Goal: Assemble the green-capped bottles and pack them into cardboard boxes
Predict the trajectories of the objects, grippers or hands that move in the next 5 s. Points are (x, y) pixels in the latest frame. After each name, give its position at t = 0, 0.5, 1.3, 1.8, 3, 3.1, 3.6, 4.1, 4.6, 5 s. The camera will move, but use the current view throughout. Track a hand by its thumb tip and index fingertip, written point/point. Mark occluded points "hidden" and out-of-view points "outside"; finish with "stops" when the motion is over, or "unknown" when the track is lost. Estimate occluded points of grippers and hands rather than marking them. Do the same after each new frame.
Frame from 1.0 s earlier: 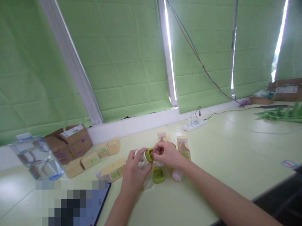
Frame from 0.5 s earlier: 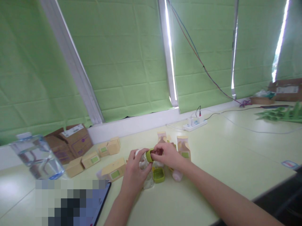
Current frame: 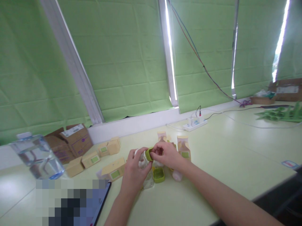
green square cap: (149, 154) (150, 154) (150, 154) (160, 160) (182, 168) stops
small white jar: (138, 153) (138, 152) hidden hidden (150, 163) (153, 163) (185, 152) (186, 156) stops
left hand: (149, 161)/(148, 150) (149, 161)/(148, 150) (151, 161)/(148, 150) (160, 169)/(159, 155) (155, 166)/(153, 154) (156, 170)/(156, 155) (144, 156)/(150, 158) (165, 173)/(166, 170) (165, 188)/(171, 177) (160, 158)/(162, 158)
right hand: (152, 155)/(153, 156) (155, 154)/(156, 155) (182, 162)/(179, 163) (164, 166)/(160, 151) (164, 162)/(162, 159) (154, 169)/(154, 164) (186, 153)/(185, 152) (191, 163)/(186, 156) (190, 156)/(187, 154) (173, 145)/(171, 147)

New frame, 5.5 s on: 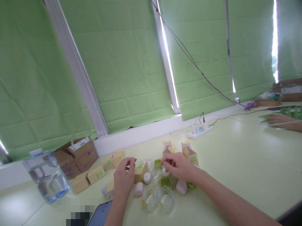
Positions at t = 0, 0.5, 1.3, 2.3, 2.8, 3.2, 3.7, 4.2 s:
green square cap: (166, 183) (166, 183) (166, 183) (166, 183) (166, 183) (166, 183) (166, 183) (156, 172)
small gold loop handle: hidden hidden hidden hidden hidden hidden (167, 158) (159, 164)
left hand: (134, 160)/(137, 162) (157, 172)/(160, 176) (159, 171)/(162, 176) (164, 178)/(167, 178) (163, 180)/(167, 180) (161, 182)/(166, 182) (169, 181)/(174, 182) (158, 161)/(155, 166)
right hand: (165, 164)/(162, 168) (163, 182)/(165, 187) (186, 198)/(179, 190) (177, 176)/(178, 181) unknown

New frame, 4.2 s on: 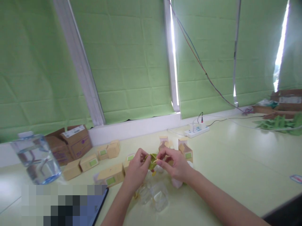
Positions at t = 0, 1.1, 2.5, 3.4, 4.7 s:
green square cap: (152, 164) (158, 161) (158, 158) stops
left hand: (153, 155)/(150, 160) (158, 163)/(159, 152) (161, 164)/(159, 150) (157, 159)/(157, 149) (153, 157)/(153, 162)
right hand: (158, 162)/(158, 161) (159, 162)/(158, 159) (161, 161)/(161, 164) (157, 170)/(154, 149) (160, 169)/(157, 151)

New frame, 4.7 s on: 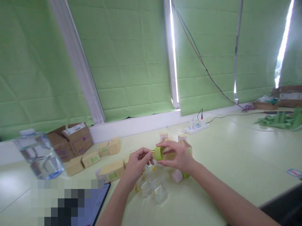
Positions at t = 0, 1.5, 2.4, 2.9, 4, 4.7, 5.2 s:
green square cap: (159, 153) (145, 152) (148, 153) (150, 150) (149, 151) (152, 149) (143, 149)
small pink jar: (177, 176) (153, 149) (154, 150) (155, 149) (153, 152) (157, 146) (147, 145)
small gold loop handle: (152, 153) hidden hidden hidden hidden (147, 153) (138, 154)
left hand: (153, 152)/(153, 157) (147, 150)/(148, 144) (149, 151)/(150, 145) (151, 149)/(151, 145) (149, 151)/(152, 146) (156, 153)/(154, 142) (149, 152)/(144, 141)
right hand: (159, 164)/(157, 146) (151, 152)/(152, 145) (154, 153)/(154, 148) (154, 153)/(152, 144) (154, 157)/(152, 151) (156, 150)/(154, 142) (156, 163)/(153, 163)

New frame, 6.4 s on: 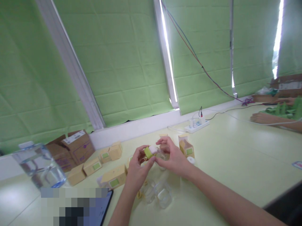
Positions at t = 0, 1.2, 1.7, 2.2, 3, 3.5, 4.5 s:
green square cap: (148, 153) (156, 156) (158, 154) (152, 157) (162, 145) (167, 140) (157, 149)
clear bottle shell with yellow emblem: (162, 154) (162, 160) (162, 159) (158, 159) (164, 152) (167, 147) (158, 157)
small tan carton with green label: (171, 155) (171, 155) (171, 155) (171, 155) hidden hidden (151, 165)
small gold loop handle: (144, 158) (150, 159) hidden hidden (162, 139) (160, 140) (156, 144)
left hand: (155, 157)/(149, 148) (157, 162)/(156, 150) (158, 161)/(157, 147) (156, 163)/(155, 150) (155, 155)/(156, 151) unknown
right hand: (156, 159)/(159, 144) (158, 151)/(153, 148) (158, 150)/(153, 147) (166, 146)/(162, 144) (162, 154)/(161, 137) (165, 148)/(167, 132) (156, 162)/(156, 142)

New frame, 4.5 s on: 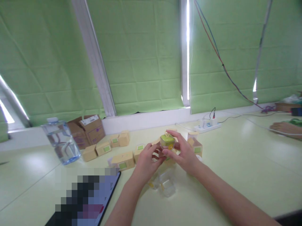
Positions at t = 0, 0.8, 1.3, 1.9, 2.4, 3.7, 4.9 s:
green square cap: (167, 139) (168, 138) (166, 142) (166, 141) (165, 146) hidden hidden
small tan carton with green label: (161, 153) (162, 155) (161, 157) (165, 161) (167, 161) (164, 158) (165, 157)
left hand: (165, 157)/(165, 151) (164, 153)/(160, 147) (164, 154)/(159, 146) (165, 155)/(161, 149) (165, 156)/(159, 148) (158, 146)/(157, 147) (157, 146)/(158, 146)
right hand: (165, 151)/(167, 133) (165, 151)/(169, 132) (164, 156)/(167, 135) (164, 153)/(167, 135) (167, 148)/(166, 142) (165, 151)/(159, 147) (165, 150)/(163, 142)

